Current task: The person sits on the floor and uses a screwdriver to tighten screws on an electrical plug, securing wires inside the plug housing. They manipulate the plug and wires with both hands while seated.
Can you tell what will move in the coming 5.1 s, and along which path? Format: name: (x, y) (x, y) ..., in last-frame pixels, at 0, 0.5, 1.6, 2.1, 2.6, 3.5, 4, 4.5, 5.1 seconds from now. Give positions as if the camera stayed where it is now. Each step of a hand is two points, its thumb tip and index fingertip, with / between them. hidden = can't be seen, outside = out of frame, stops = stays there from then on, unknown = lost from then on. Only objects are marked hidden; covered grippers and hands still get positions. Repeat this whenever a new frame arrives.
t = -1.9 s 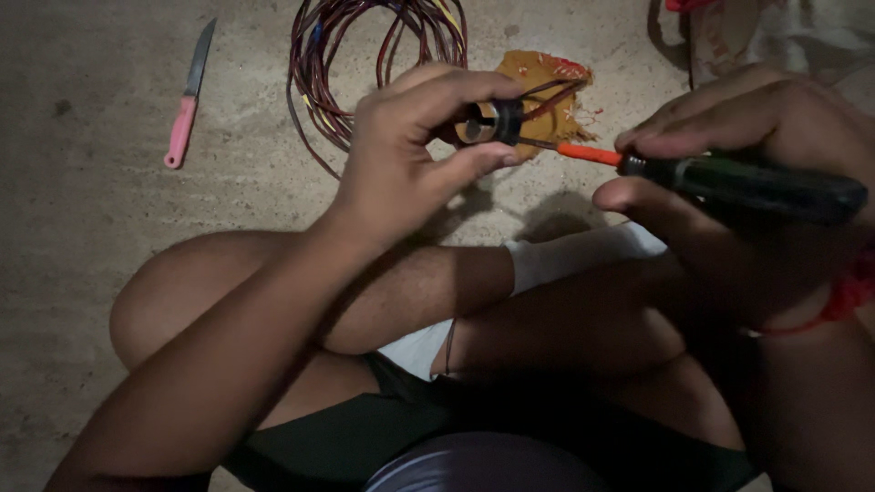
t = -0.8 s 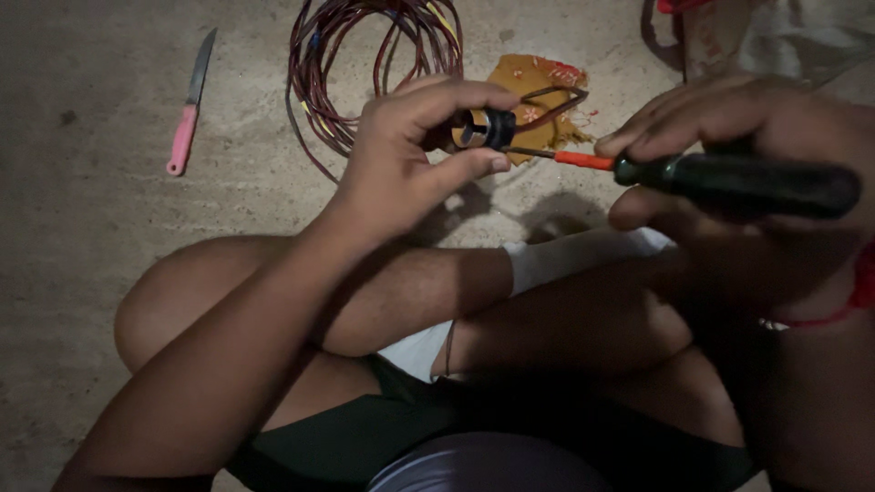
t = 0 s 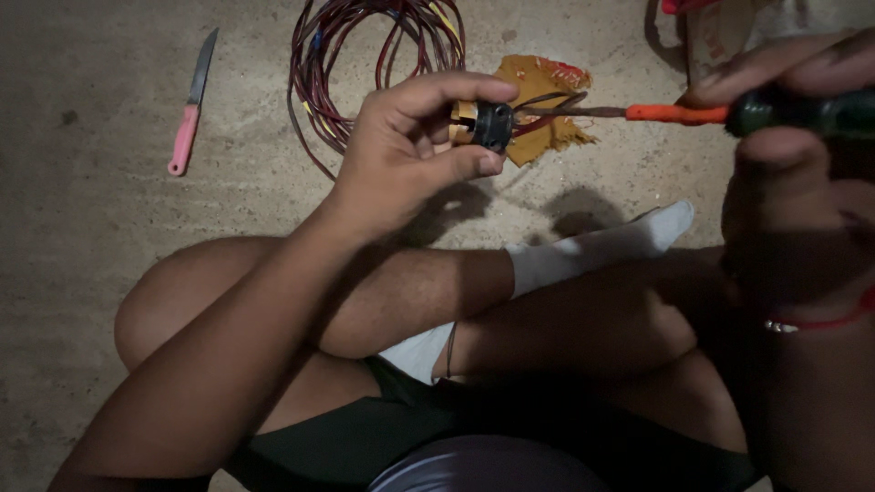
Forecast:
black and brass bulb socket with attached wire: (483, 124) (489, 134) (469, 114) (471, 124) (475, 132) (471, 126) (456, 114) (455, 85) (428, 102)
screwdriver with dark handle and orange sleeve: (731, 116) (693, 139) (662, 118) (653, 85) (630, 84) (604, 100) (587, 93) (558, 143) (548, 163)
left hand: (496, 161)/(506, 89) (506, 171)/(519, 109) (496, 149)/(489, 88) (502, 155)/(487, 88) (507, 177)/(490, 105) (500, 167)/(484, 103) (475, 150)/(473, 80) (472, 125)/(463, 70) (445, 141)/(448, 63)
right hand: (727, 155)/(769, 100) (658, 151)/(707, 97) (656, 132)/(705, 104) (684, 100)/(690, 79) (712, 37)/(665, 71) (630, 124)/(641, 90) (608, 120)/(604, 84) (574, 168)/(568, 140) (566, 177)/(561, 163)

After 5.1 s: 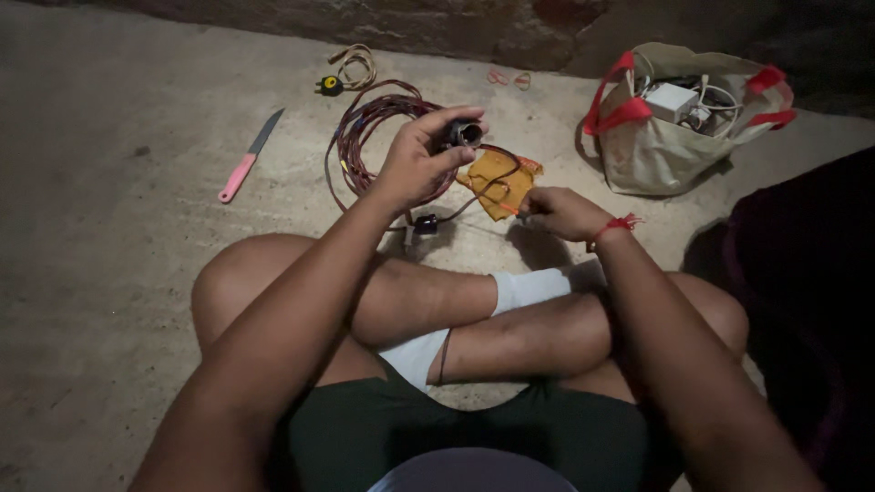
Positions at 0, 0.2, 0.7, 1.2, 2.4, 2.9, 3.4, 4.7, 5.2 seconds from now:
black and brass bulb socket with attached wire: (465, 134) (468, 131) (482, 131) (479, 141) (479, 168) (476, 168) (474, 165) (474, 153) (475, 153)
screwdriver with dark handle and orange sleeve: (521, 212) (525, 215) (548, 189) (617, 140) (537, 166) (535, 166) (536, 158) (546, 166) (541, 157)
left hand: (472, 157)/(479, 114) (472, 152)/(481, 102) (484, 157)/(494, 112) (485, 167)/(492, 120) (486, 193)/(492, 151) (484, 194)/(492, 150) (488, 187)/(478, 145) (483, 172)/(476, 141) (479, 172)/(477, 140)
right hand: (533, 221)/(530, 213) (531, 227)/(531, 219) (563, 189)/(558, 186) (635, 151)/(644, 138) (545, 180)/(565, 165) (544, 185)/(578, 168) (548, 171)/(552, 161) (555, 174)/(576, 159) (553, 168)/(571, 154)

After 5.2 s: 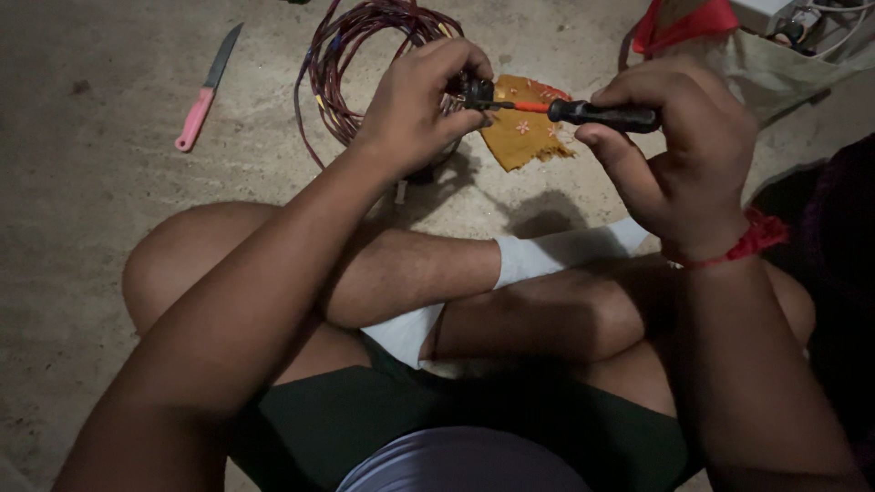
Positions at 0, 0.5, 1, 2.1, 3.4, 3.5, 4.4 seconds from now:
black and brass bulb socket with attached wire: (477, 93) (477, 92) (477, 99) (480, 104) (482, 113) stops
screwdriver with dark handle and orange sleeve: (569, 111) (579, 105) (572, 108) (568, 119) (552, 127) (549, 131) (557, 120)
left hand: (483, 120)/(480, 74) (485, 118)/(478, 74) (486, 122)/(479, 79) (486, 126)/(485, 86) (488, 136)/(486, 101) stops
right hand: (585, 129)/(615, 108) (605, 130)/(632, 109) (592, 126)/(613, 107) (586, 130)/(605, 118) (572, 140)/(571, 126) (555, 146)/(573, 125) (556, 134)/(577, 122)

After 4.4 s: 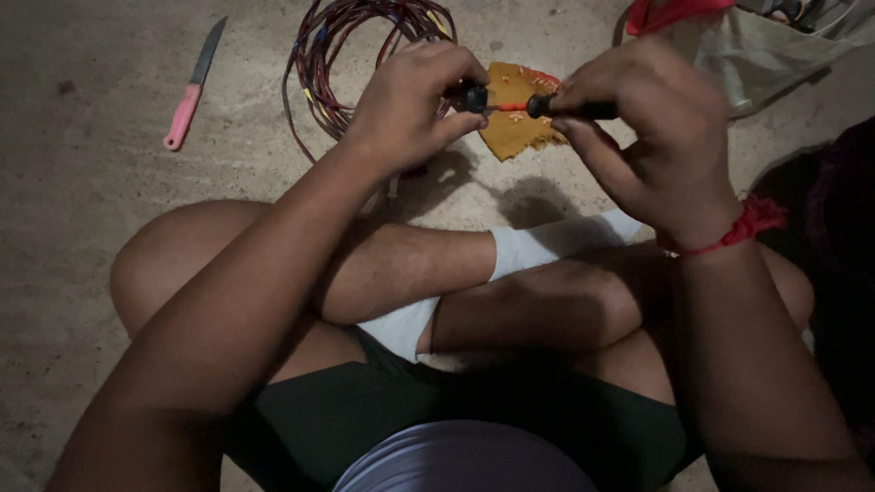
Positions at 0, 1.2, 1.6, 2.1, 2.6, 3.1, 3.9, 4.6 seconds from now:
screwdriver with dark handle and orange sleeve: (547, 105) (542, 129) (548, 133) (568, 100) (562, 106) (567, 105) (564, 107) (559, 105)
right hand: (546, 121)/(568, 107) (539, 151)/(539, 122) (546, 147)/(543, 126) (575, 113)/(581, 96) (563, 117)/(569, 102) (568, 115)/(575, 98) (561, 111)/(569, 97) (551, 116)/(584, 97)

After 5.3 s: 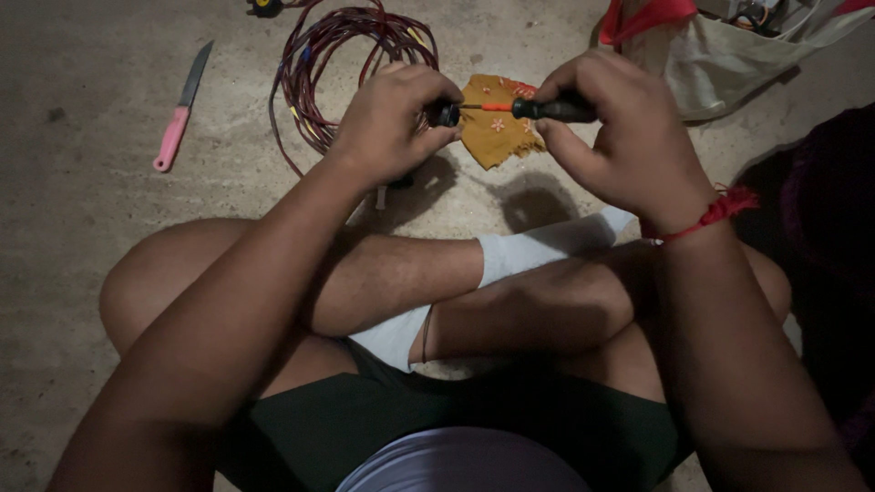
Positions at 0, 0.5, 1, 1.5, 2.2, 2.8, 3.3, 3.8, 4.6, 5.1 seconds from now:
black and brass bulb socket with attached wire: (443, 113) (446, 117) (447, 119) (446, 120) (446, 113) (449, 117) (433, 102) (430, 59) (460, 80) (471, 88)
screwdriver with dark handle and orange sleeve: (528, 108) (528, 101) (527, 104) (526, 107) (522, 107) (524, 118) (552, 99) (601, 79) (510, 135) (515, 125)
left hand: (453, 136)/(449, 99) (455, 137)/(452, 101) (457, 140)/(454, 104) (459, 141)/(451, 105) (461, 135)/(450, 97) (460, 143)/(456, 100) (453, 127)/(440, 86) (421, 48)/(431, 36) (451, 83)/(454, 48) (461, 101)/(454, 103)
right hand: (540, 122)/(555, 104) (531, 117)/(552, 104) (529, 115)/(548, 100) (530, 118)/(549, 104) (526, 126)/(541, 97) (517, 135)/(527, 108) (537, 107)/(553, 101) (577, 58)/(578, 72) (504, 87)/(481, 99) (469, 109)/(474, 88)

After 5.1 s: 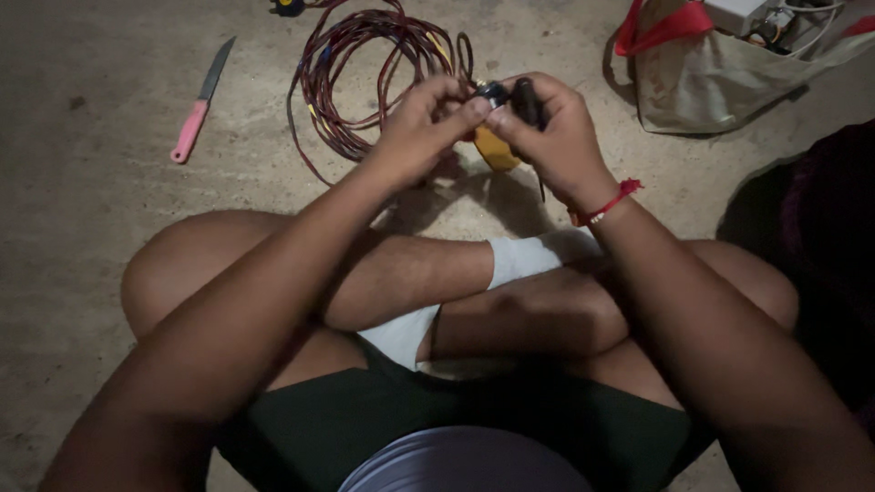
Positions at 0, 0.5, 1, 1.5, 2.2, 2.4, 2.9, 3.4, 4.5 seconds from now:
black and brass bulb socket with attached wire: (492, 97) (468, 88) (448, 95) (453, 123) stops
screwdriver with dark handle and orange sleeve: (533, 134) (549, 100) (632, 56) (606, 87) (593, 93) (586, 98) (597, 92) stops
left hand: (481, 109)/(473, 110) (467, 94)/(475, 67) (476, 122)/(467, 89) (486, 145)/(469, 129) (488, 146)/(468, 129) (486, 143)/(467, 128) stops
right hand: (489, 117)/(495, 97) (525, 96)/(525, 74) (729, 22)/(646, 64) (645, 58)/(628, 83) (623, 60)/(621, 83) (617, 59)/(613, 83) (632, 56)/(621, 89) (623, 55)/(615, 80) (627, 55)/(617, 68)

